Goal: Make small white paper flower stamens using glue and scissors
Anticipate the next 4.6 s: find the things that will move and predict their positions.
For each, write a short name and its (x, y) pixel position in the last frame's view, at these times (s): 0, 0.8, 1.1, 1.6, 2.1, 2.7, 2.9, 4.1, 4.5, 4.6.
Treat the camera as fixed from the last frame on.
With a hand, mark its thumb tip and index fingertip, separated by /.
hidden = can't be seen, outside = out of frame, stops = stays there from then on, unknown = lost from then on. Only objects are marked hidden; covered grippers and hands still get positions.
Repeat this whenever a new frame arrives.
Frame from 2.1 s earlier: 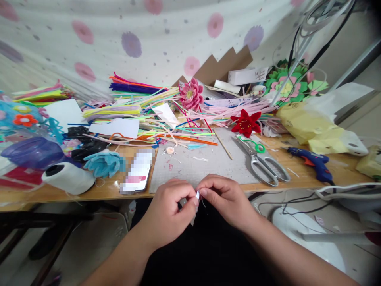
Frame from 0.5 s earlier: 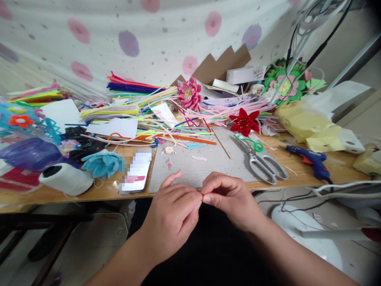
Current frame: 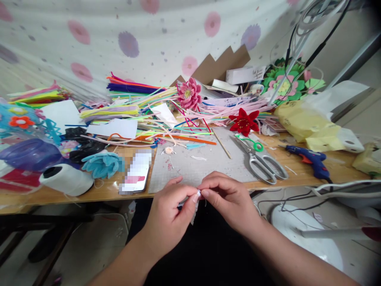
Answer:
small white paper strip with thin stem: (198, 195) (193, 201) (189, 203) (186, 201) (198, 192) (197, 192) (197, 193) (195, 184) (193, 176) (192, 175)
blue hot glue gun: (311, 159) (311, 159) (311, 159) (311, 159) (311, 159) (311, 159) (311, 159) (308, 151) stops
left hand: (195, 195)/(201, 202) (193, 190)/(198, 202) (192, 187)/(196, 200) (191, 184)/(195, 196) (195, 193)/(199, 199) (194, 193)/(199, 200) (193, 193)/(198, 201) (194, 181)/(189, 195) (192, 174)/(188, 187) (190, 174)/(187, 187)
right hand: (202, 191)/(198, 195) (203, 194)/(197, 198) (204, 195)/(190, 194) (202, 194)/(190, 189) (202, 189)/(200, 194) (203, 190)/(199, 196) (201, 190)/(198, 192) (298, 151)/(306, 145) (310, 149)/(313, 154) (308, 150)/(315, 156)

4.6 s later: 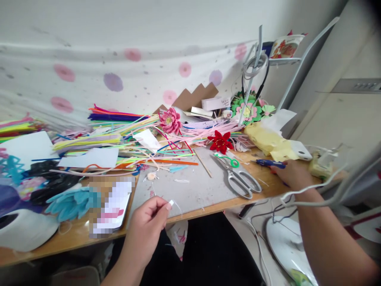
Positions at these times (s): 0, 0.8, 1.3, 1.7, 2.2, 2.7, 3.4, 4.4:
small white paper strip with thin stem: (171, 203) (164, 205) (162, 210) (163, 210) (163, 211) (161, 208) (171, 207) (174, 215)
blue hot glue gun: (272, 164) (214, 190) (190, 235) (194, 238) (196, 238) (239, 195) (264, 169) (253, 178)
left hand: (169, 202)/(167, 217) (165, 204)/(164, 215) (160, 209)/(161, 219) (159, 212)/(161, 221) (159, 214)/(163, 219) (156, 209)/(159, 219) (170, 204)/(170, 218) (170, 220)/(176, 223)
right hand: (273, 164)/(279, 169) (210, 195)/(209, 194) (191, 243)/(191, 247) (193, 246)/(195, 248) (194, 244)/(199, 249) unknown

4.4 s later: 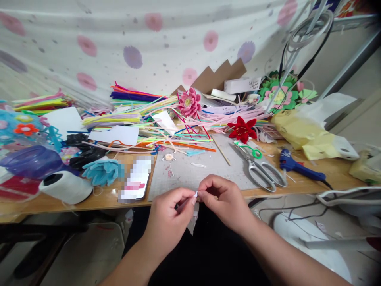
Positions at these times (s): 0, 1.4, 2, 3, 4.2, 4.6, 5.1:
small white paper strip with thin stem: (196, 194) (195, 196) hidden (194, 197) (175, 174) (178, 173) (174, 175)
large silver scissors: (258, 168) (258, 168) (258, 168) (258, 168) (261, 173) (234, 193) (218, 217)
left hand: (193, 198)/(198, 201) (191, 198)/(197, 206) (190, 201)/(191, 215) (193, 197)/(194, 213) (175, 174)/(177, 183) (178, 173)/(180, 177) (175, 174)/(176, 179)
right hand: (200, 192)/(200, 197) (198, 196)/(195, 199) (201, 200)/(193, 203) (196, 196)/(200, 191) (256, 173)/(259, 160) (231, 200)/(228, 195) (224, 242)/(204, 202)

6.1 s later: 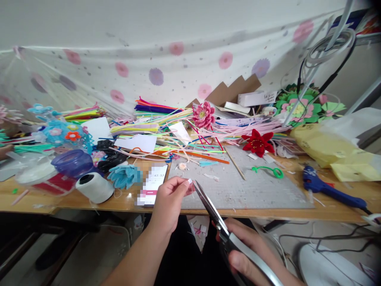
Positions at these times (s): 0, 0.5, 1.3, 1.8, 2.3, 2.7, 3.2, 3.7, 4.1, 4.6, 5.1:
small white paper strip with thin stem: (190, 181) (190, 182) (192, 185) (184, 179) (178, 167) (179, 165) (188, 170) (205, 198) (204, 199) (208, 203) (210, 208)
large silver scissors: (229, 236) (229, 237) (230, 237) (233, 235) (251, 211) (266, 203) (286, 180) (289, 185) stops
left hand: (190, 181)/(192, 186) (190, 181)/(193, 187) (193, 186)/(194, 192) (185, 178)/(185, 183) (178, 168)/(175, 172) (181, 165)/(179, 169) (190, 171)/(188, 175) (205, 197)/(206, 204) (203, 199)/(205, 205) (206, 201)/(206, 210) (209, 207)/(209, 214)
right hand: (235, 266)/(217, 240) (226, 262)/(216, 245) (225, 266)/(216, 245) (229, 250)/(219, 241) (240, 209)/(237, 208) (251, 200)/(252, 189) (282, 179)/(281, 170) (209, 202)/(201, 195) (210, 200)/(206, 205) (211, 200)/(209, 205) (211, 206)/(211, 210)

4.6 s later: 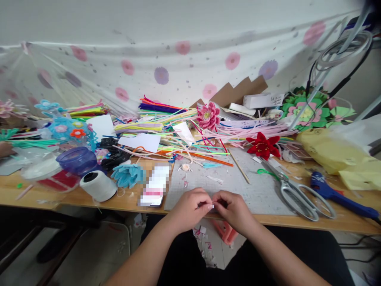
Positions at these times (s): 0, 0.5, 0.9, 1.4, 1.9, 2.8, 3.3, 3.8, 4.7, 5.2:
small white paper strip with thin stem: (213, 206) (214, 212) (197, 186) (199, 187) (199, 187) (199, 187) (209, 196) (210, 196) (218, 191) (217, 191)
blue hot glue gun: (336, 196) (336, 196) (336, 196) (336, 196) (336, 196) (336, 196) (336, 196) (336, 196) (333, 186) (342, 172)
left hand: (211, 204)/(211, 213) (214, 210)/(214, 218) (197, 187)/(198, 192) (199, 188)/(200, 191) (199, 188)/(200, 190) (199, 188)/(200, 191) (206, 197)/(210, 199) (210, 196)/(213, 201) (222, 193)/(217, 192) (219, 192)/(218, 195)
right hand: (216, 203)/(213, 207) (215, 209)/(216, 213) (229, 189)/(230, 194) (231, 197)/(234, 198) (231, 203)/(237, 199) (223, 211)/(220, 208) (216, 188)/(208, 191) (219, 194)/(221, 202) (348, 199)/(335, 187) (346, 186)/(351, 171)

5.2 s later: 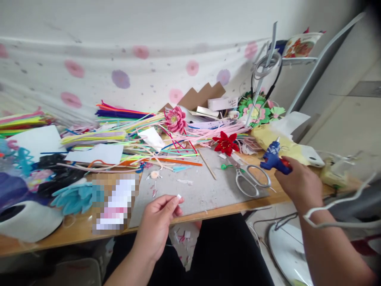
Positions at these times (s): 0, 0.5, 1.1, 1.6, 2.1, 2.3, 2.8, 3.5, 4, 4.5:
small white paper strip with thin stem: (179, 197) (178, 199) (186, 207) (165, 196) (163, 197) (163, 198) (164, 199) (164, 199) (177, 193) (181, 191)
blue hot glue gun: (276, 160) (250, 168) (192, 187) (196, 216) (195, 223) (195, 223) (196, 222) (196, 221) (292, 165) (286, 170)
left hand: (179, 198)/(181, 201) (179, 199)/(182, 200) (185, 207)/(187, 212) (162, 197)/(165, 203) (159, 200)/(164, 205) (158, 202)/(164, 206) (160, 202)/(165, 206) (160, 202)/(165, 204) (177, 198)/(175, 195) (182, 187)/(180, 189)

